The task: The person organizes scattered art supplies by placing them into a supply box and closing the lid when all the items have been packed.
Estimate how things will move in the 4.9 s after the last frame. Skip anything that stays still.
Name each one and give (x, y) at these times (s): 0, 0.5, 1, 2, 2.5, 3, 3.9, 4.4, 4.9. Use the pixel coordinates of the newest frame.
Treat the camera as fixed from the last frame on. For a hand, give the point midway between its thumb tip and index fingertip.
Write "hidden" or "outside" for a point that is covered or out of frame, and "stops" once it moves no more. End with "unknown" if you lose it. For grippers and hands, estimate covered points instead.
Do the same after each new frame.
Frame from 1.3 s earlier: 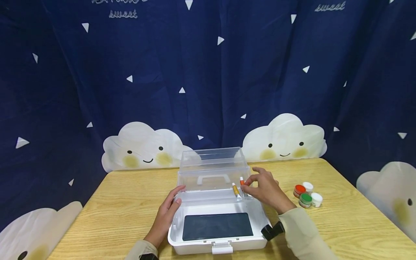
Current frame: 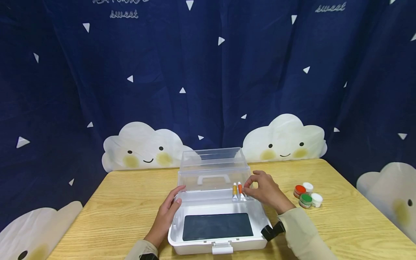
right hand: (247, 189) (247, 189) (250, 187) (253, 182) (264, 181) (283, 183) (308, 185) (314, 192) (314, 196)

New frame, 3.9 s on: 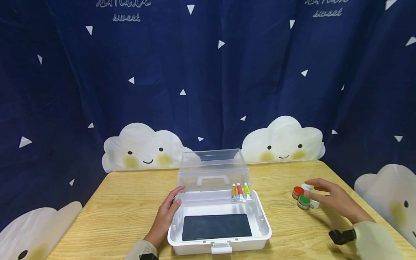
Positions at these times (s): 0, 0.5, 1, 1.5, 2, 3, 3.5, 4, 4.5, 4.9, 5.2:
white-lidded paint pot: (315, 203) (315, 203) (314, 201) (314, 201) (315, 200) (316, 192) (304, 180) (286, 170) (270, 158) (256, 155) (247, 159)
right hand: (306, 186) (312, 192) (312, 197) (312, 199) (313, 199) (315, 189) (304, 178) (286, 168) (270, 157) (256, 155) (247, 159)

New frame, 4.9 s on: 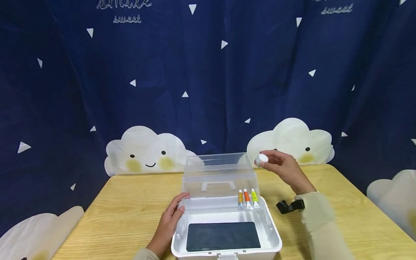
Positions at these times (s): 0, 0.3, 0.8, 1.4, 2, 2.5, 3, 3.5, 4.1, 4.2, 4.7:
white-lidded paint pot: (261, 160) (252, 163) (249, 167) (248, 169) stops
right hand: (262, 160) (252, 163) (249, 166) (248, 168) (247, 169) (247, 169) (248, 167) (261, 165) (287, 171) (290, 171) (307, 176)

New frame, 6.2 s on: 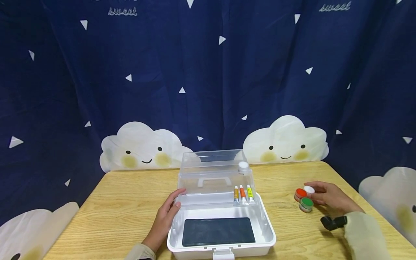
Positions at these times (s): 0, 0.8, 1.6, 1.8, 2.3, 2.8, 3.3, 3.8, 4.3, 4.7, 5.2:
white-lidded paint pot: (309, 191) (309, 187) (304, 175) (301, 171) (286, 164) (264, 157) (244, 156) (234, 159) (229, 163) stops
right hand: (308, 190) (307, 186) (302, 173) (299, 170) (285, 162) (263, 155) (243, 155) (234, 158) (229, 163) (229, 166) (230, 167)

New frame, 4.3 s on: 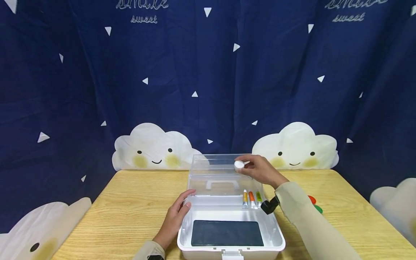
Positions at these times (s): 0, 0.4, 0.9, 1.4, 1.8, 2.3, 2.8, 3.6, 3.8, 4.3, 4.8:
right hand: (239, 166) (239, 169) (239, 170) (238, 170) (237, 171) (237, 172) (240, 172) (259, 169) (263, 170) (272, 171) (283, 173)

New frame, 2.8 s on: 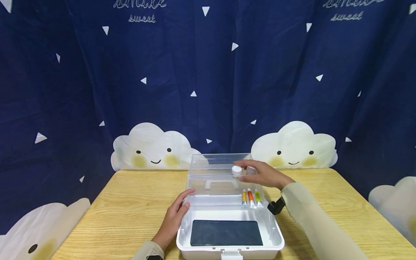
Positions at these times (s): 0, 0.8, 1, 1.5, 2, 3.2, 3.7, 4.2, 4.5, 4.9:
right hand: (239, 172) (258, 169) (262, 169) (271, 170) (282, 172) (305, 187) (305, 195) (303, 198) stops

